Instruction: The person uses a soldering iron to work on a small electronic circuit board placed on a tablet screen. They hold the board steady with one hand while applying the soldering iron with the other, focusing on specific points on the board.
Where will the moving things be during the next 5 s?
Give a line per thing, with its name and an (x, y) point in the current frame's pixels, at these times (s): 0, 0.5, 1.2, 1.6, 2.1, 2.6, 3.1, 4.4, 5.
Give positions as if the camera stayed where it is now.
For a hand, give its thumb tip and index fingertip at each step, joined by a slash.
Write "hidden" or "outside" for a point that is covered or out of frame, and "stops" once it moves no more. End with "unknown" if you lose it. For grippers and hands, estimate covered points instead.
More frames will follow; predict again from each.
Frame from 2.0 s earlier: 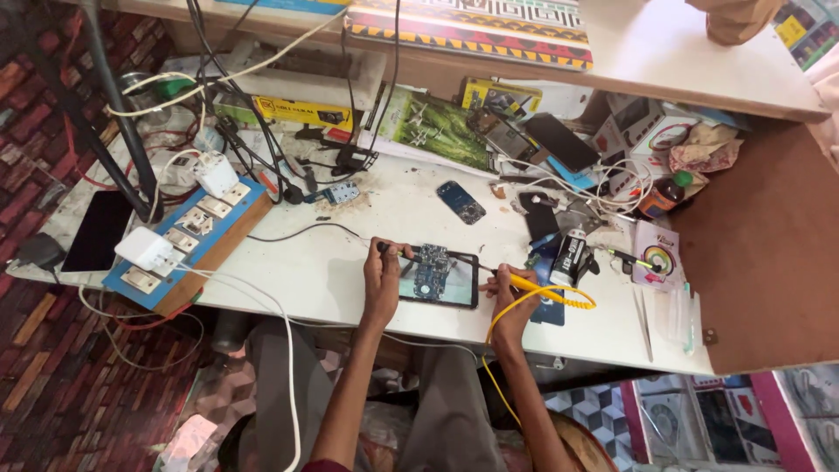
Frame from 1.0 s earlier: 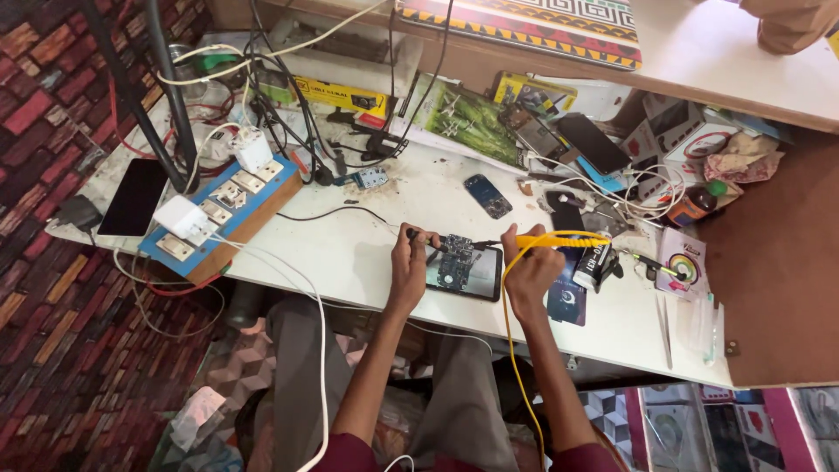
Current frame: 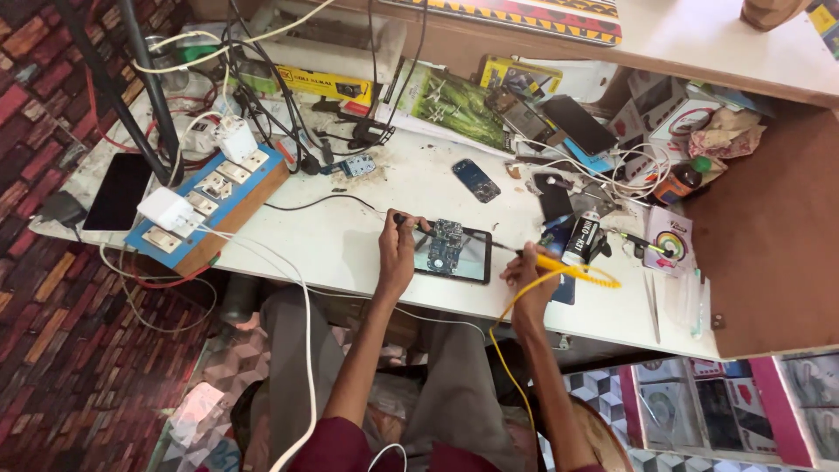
right hand: (532, 243)/(529, 248) (530, 249)/(528, 260) (523, 252)/(522, 261) (522, 252)/(522, 261) (521, 251)/(522, 262) (521, 252)/(524, 266) (520, 255)/(523, 267) (520, 252)/(525, 258) (519, 253)/(527, 260)

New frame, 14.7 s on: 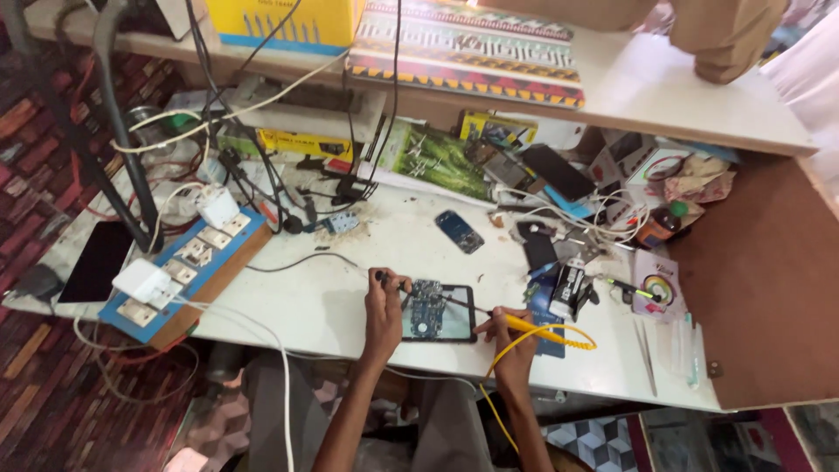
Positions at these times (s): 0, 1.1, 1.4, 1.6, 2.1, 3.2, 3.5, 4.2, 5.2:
yellow soldering iron: (518, 324) (509, 297) (498, 283) (497, 281) (489, 272) (517, 319) stops
right hand: (500, 309)/(498, 315) (485, 286)/(495, 301) (471, 275)/(490, 289) (469, 274)/(488, 288) (461, 272)/(477, 277) (495, 305)/(498, 311) (497, 310)/(498, 317) (508, 306)/(507, 314) (501, 305)/(500, 314)

